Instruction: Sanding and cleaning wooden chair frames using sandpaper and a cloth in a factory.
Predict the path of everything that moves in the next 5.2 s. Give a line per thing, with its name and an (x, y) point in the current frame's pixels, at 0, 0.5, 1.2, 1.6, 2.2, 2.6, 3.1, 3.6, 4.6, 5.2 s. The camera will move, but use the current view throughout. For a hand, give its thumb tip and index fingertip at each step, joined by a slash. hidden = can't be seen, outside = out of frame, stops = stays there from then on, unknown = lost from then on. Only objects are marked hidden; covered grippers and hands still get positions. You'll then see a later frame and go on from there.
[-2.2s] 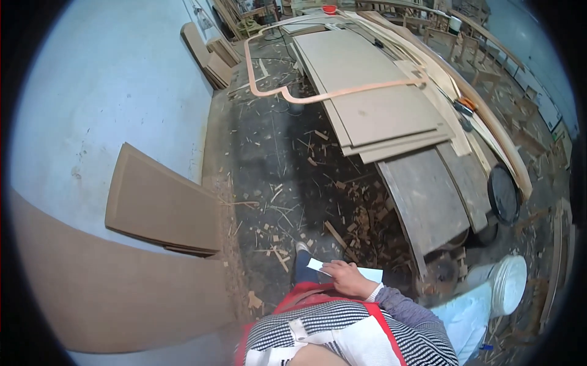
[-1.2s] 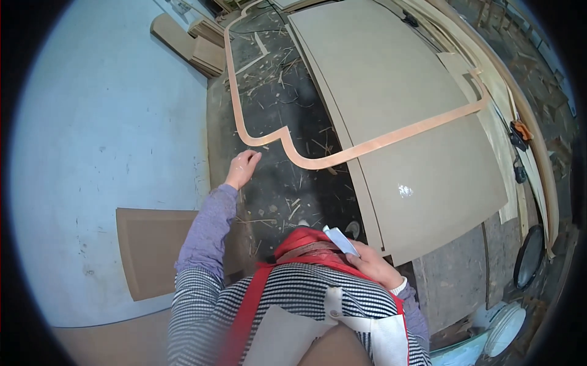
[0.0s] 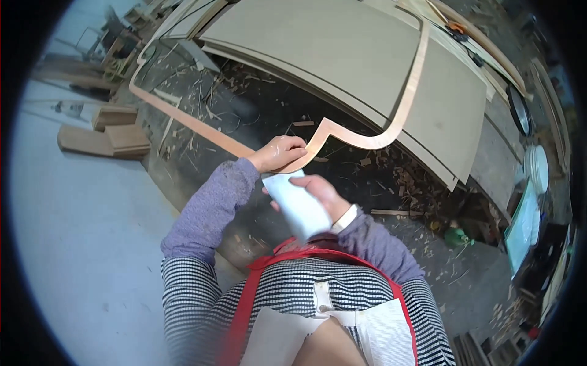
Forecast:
curved wooden chair frame: (326, 124) (330, 123) (340, 93) (344, 84) (343, 91) (343, 87) (348, 83) (355, 72) (366, 53) (356, 86)
pale blue sandpaper sheet: (297, 205) (328, 184) (351, 162) (340, 171) (351, 160) (351, 149) (308, 144) (305, 140) (335, 127) (342, 159)
left hand: (307, 151)/(304, 152) (310, 151)/(314, 140) (314, 120)/(323, 110) (318, 110)/(328, 100) (318, 119)/(325, 109) (318, 114)/(325, 105) (324, 109)/(331, 99) (330, 97)/(339, 89) (290, 109)/(286, 95) (308, 138)/(305, 112)
right hand: (294, 181)/(277, 183) (336, 180)/(315, 173) (344, 167)/(351, 149) (338, 179)/(339, 159) (350, 157)/(355, 139) (338, 173)/(351, 145) (310, 172)/(304, 145) (324, 155)/(316, 135) (354, 78)/(328, 75) (350, 131)/(335, 129)

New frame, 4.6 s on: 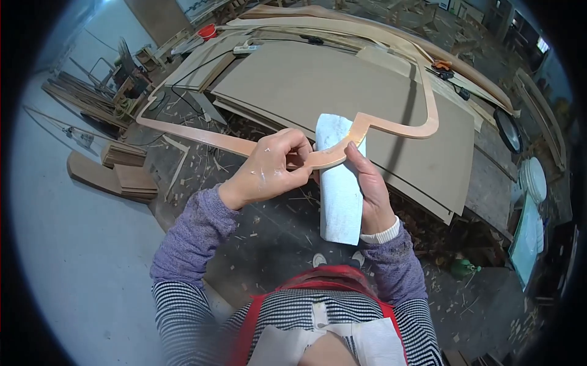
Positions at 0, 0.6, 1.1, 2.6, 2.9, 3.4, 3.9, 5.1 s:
curved wooden chair frame: (362, 119) (352, 146) (335, 168) (343, 192) (364, 188) (389, 155) (393, 150) (395, 148)
pale blue sandpaper sheet: (340, 183) (335, 210) (367, 221) (413, 185) (423, 171) (449, 167) (448, 241) (451, 264)
left hand: (305, 171)/(301, 160) (318, 193)/(315, 171) (310, 212)/(307, 200) (348, 183)/(337, 193) (373, 179)/(361, 187) (395, 151)/(387, 142) (356, 190)/(353, 188) (453, 263)/(445, 260)
right hand: (354, 143)/(333, 140) (352, 185)/(339, 184) (389, 215)/(390, 198) (430, 159)/(420, 158) (436, 147)/(428, 146) (452, 147)/(449, 146) (446, 236)/(446, 233) (474, 259)/(471, 256)

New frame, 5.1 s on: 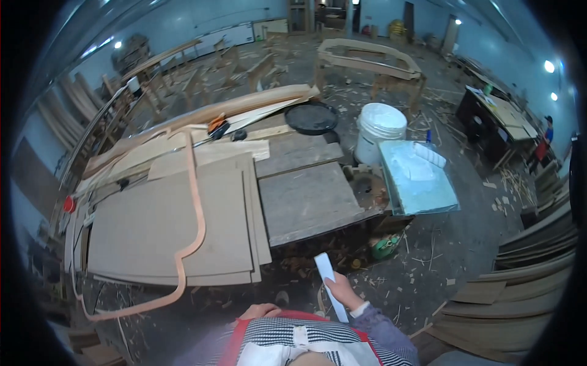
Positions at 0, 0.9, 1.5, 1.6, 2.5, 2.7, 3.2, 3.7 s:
pale blue sandpaper sheet: (330, 285) (281, 182) stops
left hand: (282, 312)/(280, 310) (330, 265)/(328, 266) (403, 284)/(397, 282) (400, 284)/(394, 284) (443, 229)/(438, 231) (462, 225)/(458, 226) (481, 214)/(475, 216) (475, 174)/(472, 176)
right hand: (326, 280)/(326, 277) (363, 299)/(352, 250) (491, 259)/(485, 251) (478, 255)/(473, 252) (470, 246)/(472, 248) (486, 235)/(487, 237) (496, 205)/(494, 205) (486, 176)/(484, 178)

